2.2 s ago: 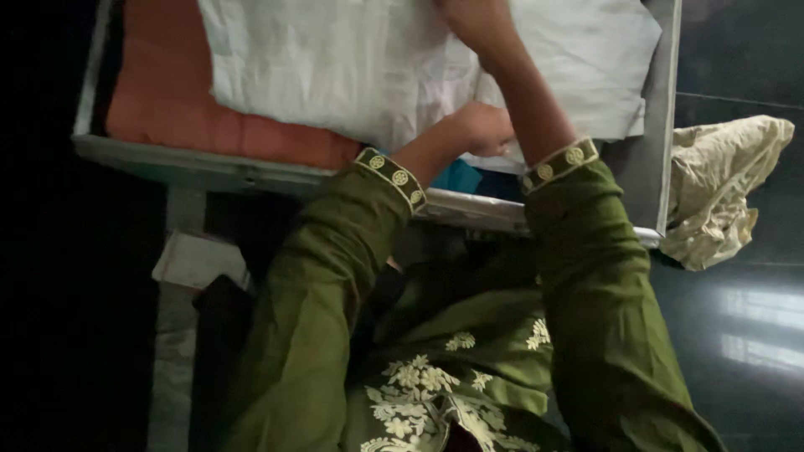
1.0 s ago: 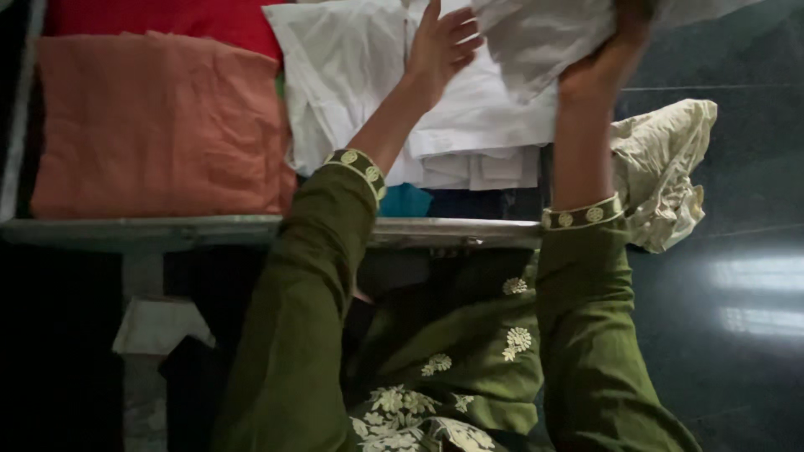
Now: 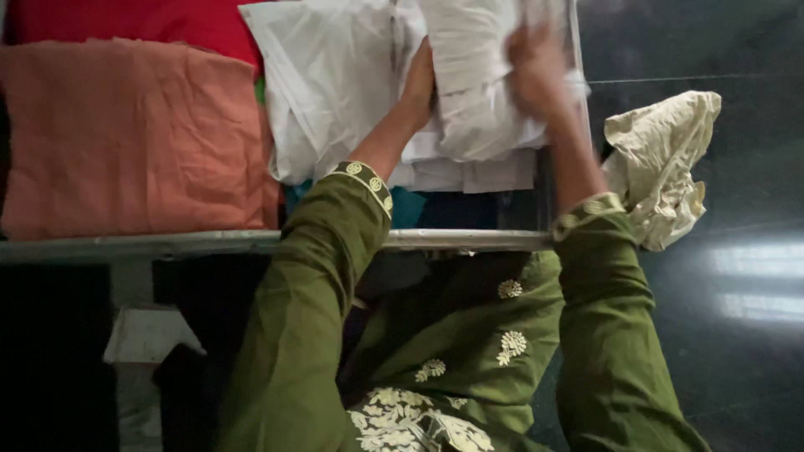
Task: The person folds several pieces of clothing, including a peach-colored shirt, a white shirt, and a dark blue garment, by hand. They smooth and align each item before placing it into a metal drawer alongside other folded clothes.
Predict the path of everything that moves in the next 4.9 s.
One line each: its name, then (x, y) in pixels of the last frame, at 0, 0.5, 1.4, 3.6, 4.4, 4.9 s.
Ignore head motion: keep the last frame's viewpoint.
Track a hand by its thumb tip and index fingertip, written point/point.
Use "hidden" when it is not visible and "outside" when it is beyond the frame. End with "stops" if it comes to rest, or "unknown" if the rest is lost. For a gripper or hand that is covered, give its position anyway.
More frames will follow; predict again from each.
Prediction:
folded white garment: (480, 75) (442, 91) (482, 103) hidden (487, 95) (493, 87)
right hand: (532, 23)/(529, 15) (481, 62)/(496, 20) (563, 59)/(562, 46) unknown

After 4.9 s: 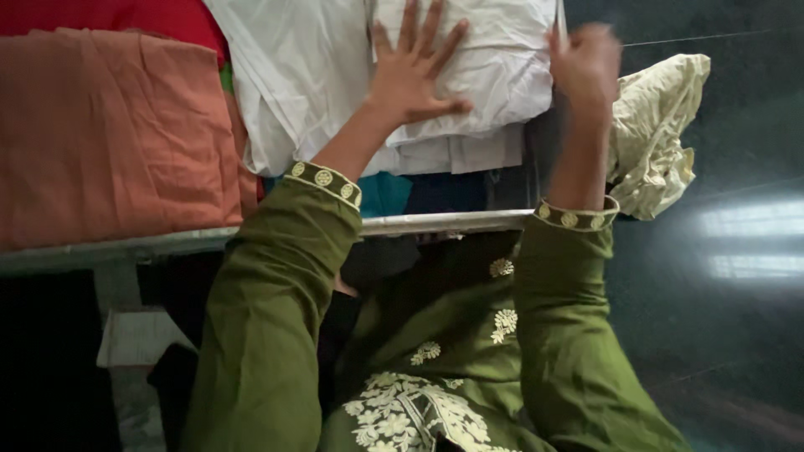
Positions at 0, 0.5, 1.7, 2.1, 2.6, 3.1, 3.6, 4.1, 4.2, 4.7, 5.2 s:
folded white garment: (477, 60) (482, 70) (471, 61) (471, 68) (469, 47) (458, 69) (461, 62) (467, 60) stops
left hand: (466, 113)/(466, 25) (435, 139)/(451, 37) (471, 7)/outside (473, 23)/outside (449, 123)/(456, 12) (441, 124)/(448, 20) (451, 106)/(448, 14) (456, 6)/outside (455, 4)/outside (452, 8)/outside (451, 3)/outside
right hand: (546, 32)/(558, 56) (543, 94)/(560, 97) (485, 21)/outside outside outside (457, 39)/outside outside outside outside outside outside

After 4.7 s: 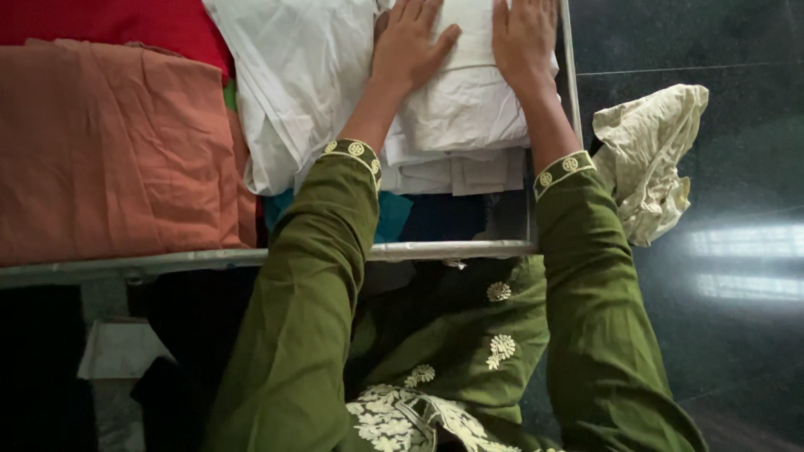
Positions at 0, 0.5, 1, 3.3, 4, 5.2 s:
folded white garment: (469, 73) (467, 74) (454, 78) (508, 97) (508, 97) hidden
white buttoned shirt: (301, 78) (301, 78) (301, 78) (368, 91) (619, 22) (477, 64)
left hand: (456, 31)/outside (455, 26)/outside (466, 47)/outside outside/(262, 16) unknown
right hand: (499, 2)/outside outside outside (424, 35)/(434, 19) outside outside

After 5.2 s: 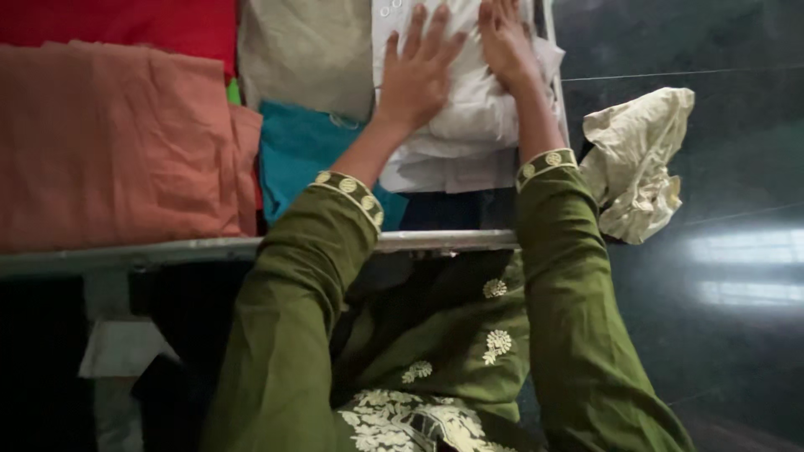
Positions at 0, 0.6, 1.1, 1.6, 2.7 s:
white buttoned shirt: (467, 69) (469, 56) (454, 66) (455, 84) (459, 77)
left hand: (443, 72)/(465, 28) (472, 25)/outside (424, 8)/outside (441, 114)/(414, 120) (379, 71)/(375, 60)
right hand: (489, 8)/outside (495, 2)/outside (491, 8)/outside (504, 38)/(522, 20) (515, 41)/(531, 46)

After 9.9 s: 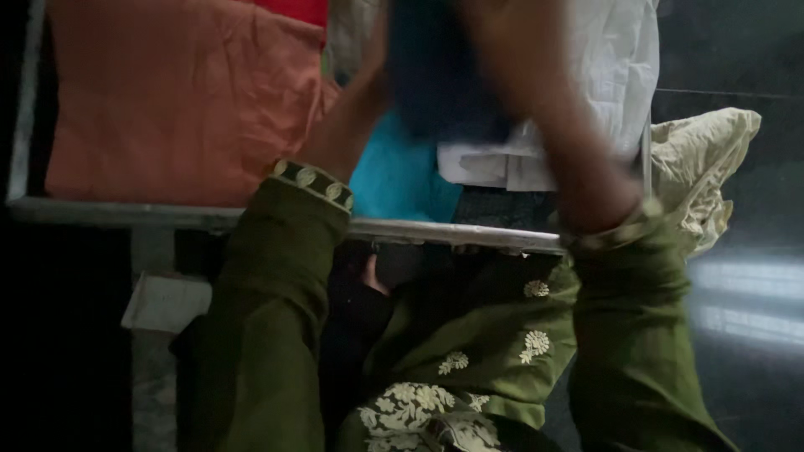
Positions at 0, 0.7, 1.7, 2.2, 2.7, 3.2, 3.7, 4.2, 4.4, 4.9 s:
dark blue garment: (440, 69) (389, 73) (370, 103) (374, 71) (368, 53) (349, 42) (495, 46) (481, 67) (466, 52) (450, 20)
left hand: outside/(447, 5) outside/(396, 4) (346, 28)/(319, 13) (353, 21)/(317, 17) unknown

